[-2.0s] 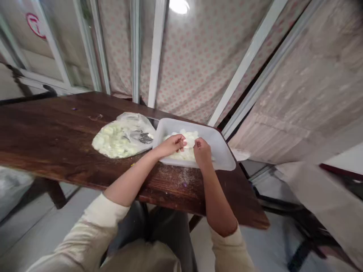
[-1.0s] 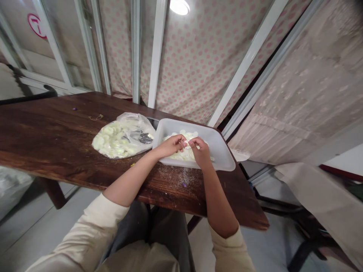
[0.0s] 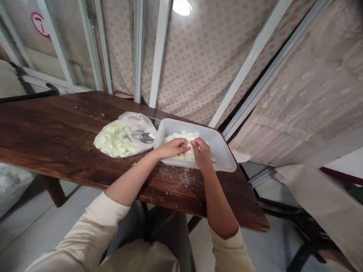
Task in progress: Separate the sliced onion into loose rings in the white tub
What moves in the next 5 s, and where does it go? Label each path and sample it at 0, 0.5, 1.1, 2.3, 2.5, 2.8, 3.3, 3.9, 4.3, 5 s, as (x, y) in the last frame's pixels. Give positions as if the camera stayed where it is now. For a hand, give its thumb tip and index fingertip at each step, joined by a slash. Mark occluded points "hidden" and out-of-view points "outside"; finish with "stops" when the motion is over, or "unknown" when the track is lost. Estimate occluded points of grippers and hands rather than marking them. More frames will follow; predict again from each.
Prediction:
left hand: (193, 148)/(188, 150) (191, 144)/(186, 147) (190, 149)/(188, 152) (189, 146)/(181, 147) (189, 145)/(181, 146) (190, 143)/(185, 146) (190, 145)/(186, 147) (188, 142)/(184, 146) stops
right hand: (192, 142)/(192, 147) (195, 140)/(192, 143) (199, 140)/(199, 148) (190, 142)/(190, 149) (191, 142)/(192, 149) (202, 138)/(200, 147) (191, 142)/(192, 146) (198, 139)/(198, 144) (191, 142)/(192, 146) (192, 140)/(192, 148)

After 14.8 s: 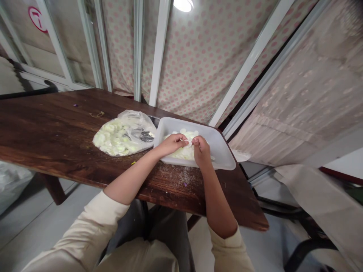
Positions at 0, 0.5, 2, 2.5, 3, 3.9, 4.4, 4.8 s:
small white onion slice: (186, 141) (187, 141) (182, 138) (181, 136) (178, 139) hidden hidden hidden
left hand: (190, 142)/(186, 146) (190, 143)/(184, 145) (188, 139)/(185, 142) (186, 135)/(181, 142) (188, 140)/(183, 145) (155, 115)/(156, 115) unknown
right hand: (196, 139)/(193, 145) (191, 141)/(187, 145) (196, 138)/(198, 144) (196, 139)/(200, 142) (200, 138)/(204, 140) (202, 139)/(204, 139) (208, 139)/(205, 139) (206, 139)/(203, 140)

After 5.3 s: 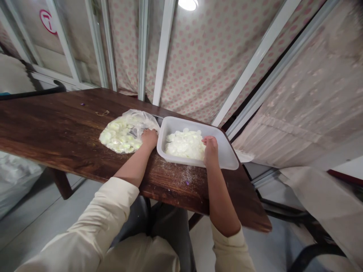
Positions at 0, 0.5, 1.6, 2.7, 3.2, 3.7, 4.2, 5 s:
thick white onion slice: hidden (155, 121) (161, 121) (191, 139) stops
left hand: (156, 134)/(154, 133) (157, 122)/(156, 127) (160, 123)/(162, 126) (191, 145)/(193, 141) (189, 145)/(190, 142) (189, 143)/(191, 142) (189, 142)/(191, 142) (188, 145)/(189, 140)
right hand: (209, 138)/(205, 139) (208, 138)/(204, 139) (206, 136)/(200, 141) (191, 141)/(189, 136) (190, 144)/(188, 134) stops

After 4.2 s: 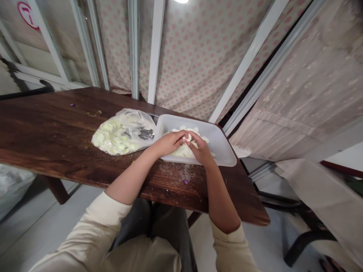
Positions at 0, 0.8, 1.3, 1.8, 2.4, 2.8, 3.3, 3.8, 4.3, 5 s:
thick white onion slice: (188, 138) (188, 138) (188, 140) (188, 142) (189, 142) (185, 141) (173, 126) (167, 124) (169, 125) (185, 137)
round onion end piece: hidden hidden hidden hidden hidden hidden (192, 143) (159, 160) (158, 162) (158, 162)
left hand: (186, 141)/(188, 140) (185, 144)/(186, 138) (186, 143)/(185, 139) (186, 145)/(185, 143) (185, 146)/(186, 144) (181, 139)/(185, 140) (168, 128)/(171, 125) (160, 126)/(164, 123) (165, 127)/(169, 125) (182, 139)/(184, 139)
right hand: (188, 142)/(186, 131) (188, 143)/(185, 131) (188, 144)/(185, 133) (190, 146)/(183, 138) (190, 146)/(183, 139) (192, 143)/(185, 140) (191, 146)/(188, 142) (162, 159)/(163, 161) (166, 154)/(166, 150) (186, 139)/(184, 142)

